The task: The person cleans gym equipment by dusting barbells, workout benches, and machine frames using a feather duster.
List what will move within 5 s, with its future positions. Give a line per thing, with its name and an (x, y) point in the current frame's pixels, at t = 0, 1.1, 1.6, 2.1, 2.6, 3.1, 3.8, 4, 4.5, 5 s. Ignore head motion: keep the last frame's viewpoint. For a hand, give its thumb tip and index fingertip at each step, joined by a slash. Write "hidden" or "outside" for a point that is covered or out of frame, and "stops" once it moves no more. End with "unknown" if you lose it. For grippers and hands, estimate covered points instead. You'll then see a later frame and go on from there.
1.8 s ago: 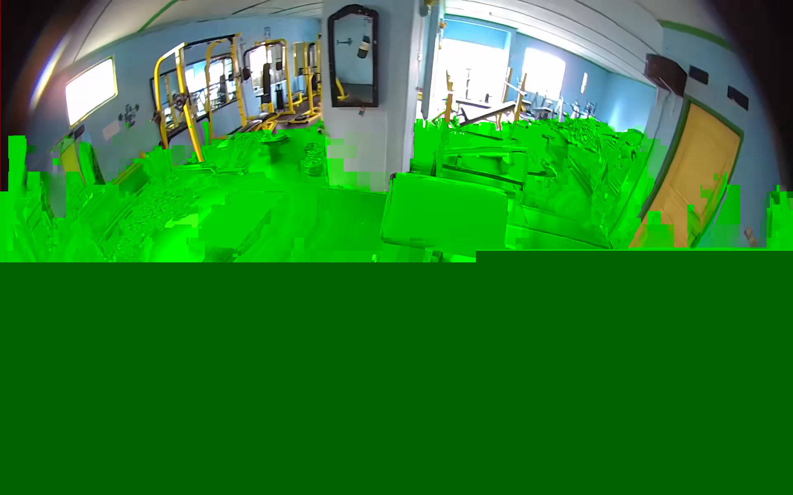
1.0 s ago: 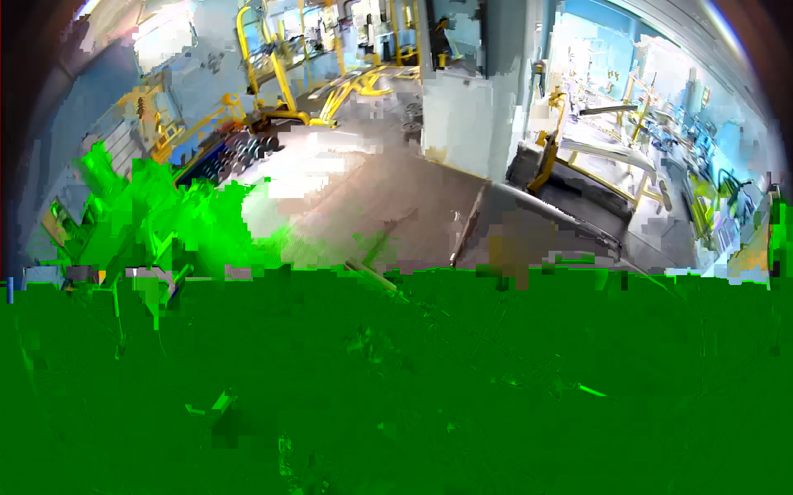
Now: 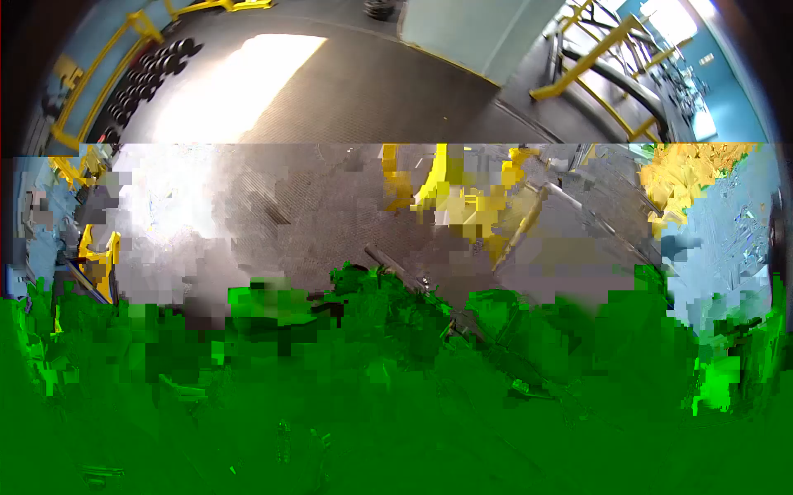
brown feather duster: hidden (414, 309) (473, 330) (500, 362) (542, 374) (596, 388) (605, 387) (586, 389) (613, 396) (601, 356)
left hand: (327, 304)/(336, 307) (351, 252)/(343, 242) (365, 277)/(365, 258) (412, 320)/(413, 300) (458, 374)/(455, 356) (534, 373)/(533, 361) (583, 392)/(576, 381) (582, 396)/(574, 383) (579, 396)/(569, 388) (585, 395)/(580, 398)
right hand: (453, 317)/(447, 312) (427, 362)/(426, 359) (451, 405)/(459, 397) (474, 434)/(483, 423) (516, 430)/(520, 421) (578, 431)/(578, 426) (595, 417)/(591, 416) (587, 421)/(582, 419) (642, 396)/(638, 393) (609, 394)/(605, 389)

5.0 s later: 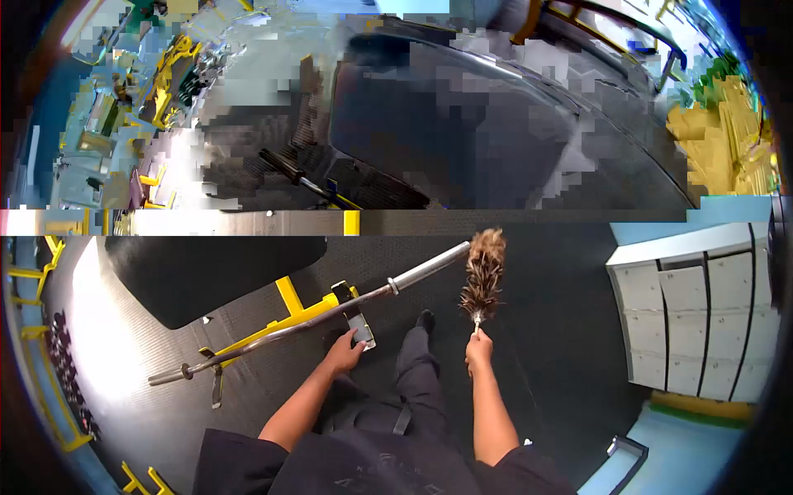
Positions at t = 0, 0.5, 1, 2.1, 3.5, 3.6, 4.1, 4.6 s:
brown feather duster: (483, 276) (373, 236) (349, 238) (369, 258) (309, 208) (317, 208) (333, 224) (363, 253)
left hand: (432, 323)/(430, 329) (333, 284)/(334, 282) (329, 342)/(328, 336) (316, 317)/(318, 311) (338, 332)/(342, 326) (337, 332)/(340, 326) (336, 332)/(340, 326) (321, 339)/(325, 333)
right hand: (500, 355)/(497, 344) (368, 248)/(370, 244) (360, 279)/(363, 278) (364, 286)/(365, 286) (337, 228)/(335, 221) (353, 231)/(352, 224) (414, 281)/(422, 278) (405, 351)/(410, 342)

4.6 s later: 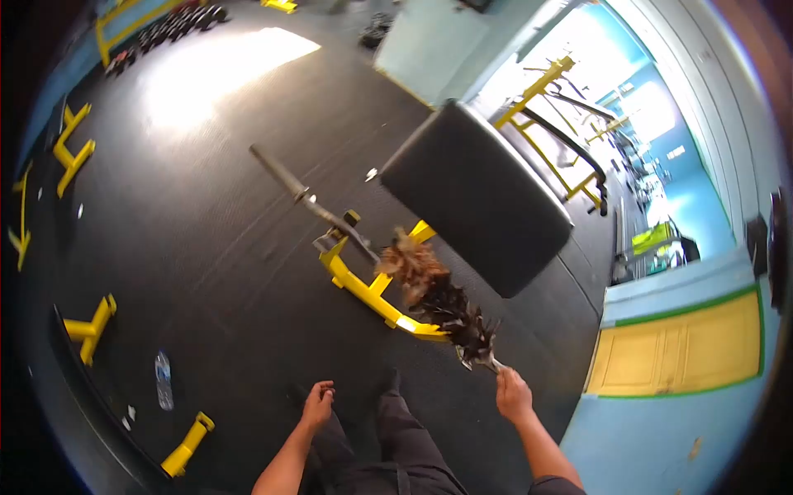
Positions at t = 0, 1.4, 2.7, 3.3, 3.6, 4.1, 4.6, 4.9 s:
brown feather duster: (439, 301) (560, 349) (440, 241) (437, 268) (432, 252) (429, 231) (471, 230) (475, 226)
left hand: (330, 391)/(332, 383) (512, 368)/(506, 361) (515, 331)/(507, 333) (504, 315)/(496, 316) (504, 317)/(497, 319) (511, 313)/(504, 316) (521, 301)/(514, 304) (530, 298)/(523, 301)
right hand: (501, 378)/(500, 371) (576, 391)/(574, 389) (473, 256)/(465, 252) (471, 264)/(462, 262) (485, 234)/(476, 232) (500, 223)/(490, 219) (495, 224)/(489, 221) (505, 226)/(499, 222)

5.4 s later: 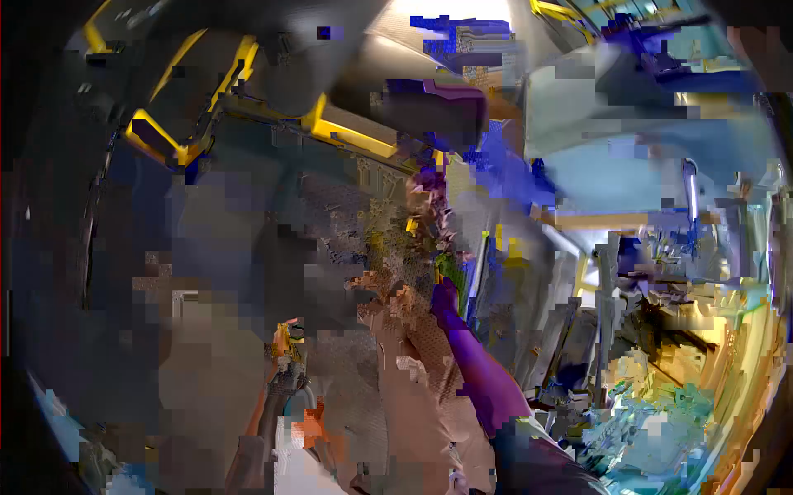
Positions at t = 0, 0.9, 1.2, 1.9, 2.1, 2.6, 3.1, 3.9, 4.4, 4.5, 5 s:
brown feather duster: (431, 204) (455, 171) (470, 165) (503, 97) (457, 86) (509, 98) (474, 122) outside outside outside (135, 117)
left hand: (303, 341)/(298, 320) (483, 130)/(483, 115) (478, 131)/(478, 116) (481, 129)/(482, 117) (473, 120)/(466, 127) (439, 125)/(424, 113) (426, 68)/(411, 51) outside outside outside (125, 31)/(95, 32)
right hand: (437, 280)/(436, 270) (476, 218)/(473, 223) (478, 213)/(475, 218) (517, 177)/(514, 176) (495, 173)/(489, 171) (493, 171)/(485, 165) (543, 208)/(538, 205) outside (395, 15)/(384, 30) (373, 42)/(357, 63) (272, 332)/(267, 325)

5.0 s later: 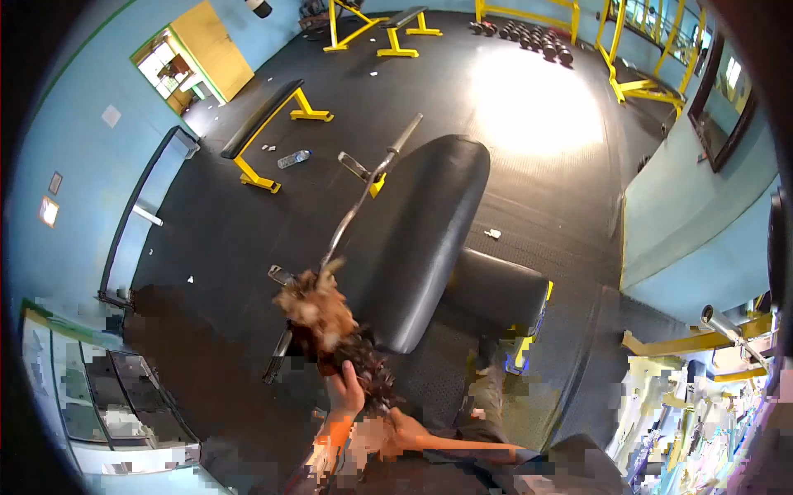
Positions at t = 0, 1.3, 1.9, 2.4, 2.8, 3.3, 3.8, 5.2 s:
brown feather duster: (338, 337) (381, 238) (397, 131) (341, 138) (392, 136) (451, 168) (530, 299) hidden
left hand: (352, 364)/(332, 346) (355, 328)/(332, 319) (348, 322)/(331, 319) (336, 324)/(333, 314) (323, 322)/(323, 312) (327, 284)/(319, 267) (410, 318)/(407, 290) (694, 344)/(700, 313)
right hand: (391, 424)/(389, 421) (431, 264)/(428, 258) (423, 138)/(431, 138) (352, 240)/(352, 237) (417, 161)/(423, 158) (496, 258)/(500, 249) (494, 400)/(503, 399) (689, 419)/(696, 412)

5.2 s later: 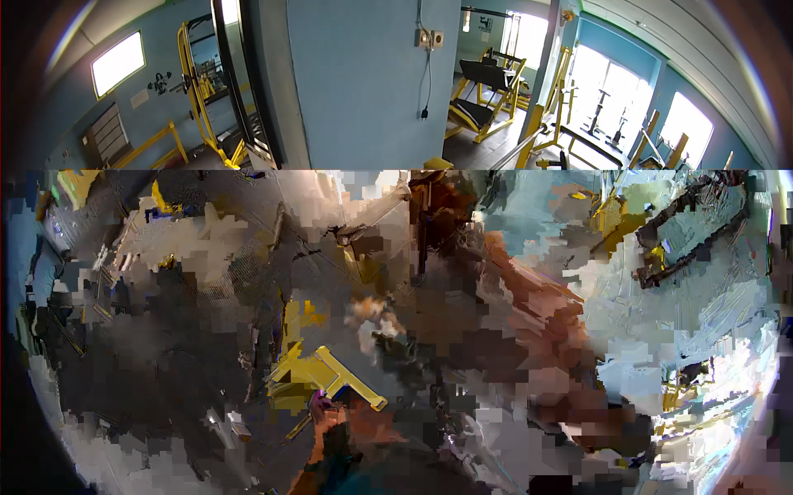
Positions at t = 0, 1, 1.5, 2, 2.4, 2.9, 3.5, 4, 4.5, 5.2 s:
brown feather duster: hidden (398, 289) (423, 287) (459, 243) (456, 204) (486, 184) (450, 125) (369, 236) (383, 196) hidden
left hand: (336, 358)/(309, 335) (336, 319)/(319, 305) (364, 304)/(349, 278) (413, 260)/(399, 236) (420, 248)/(403, 229) (417, 250)/(401, 233) (418, 245)/(407, 235) (402, 266)/(383, 249) (401, 269)/(387, 251) (411, 260)/(385, 253)
right hand: (441, 369)/(441, 354) (443, 372)/(441, 364) (483, 363)/(485, 366) (529, 300)/(528, 296) (534, 248)/(531, 242) (533, 234)/(530, 234) (495, 124)/(490, 124) (398, 200)/(398, 197) (449, 200)/(445, 201) (485, 352)/(483, 361)

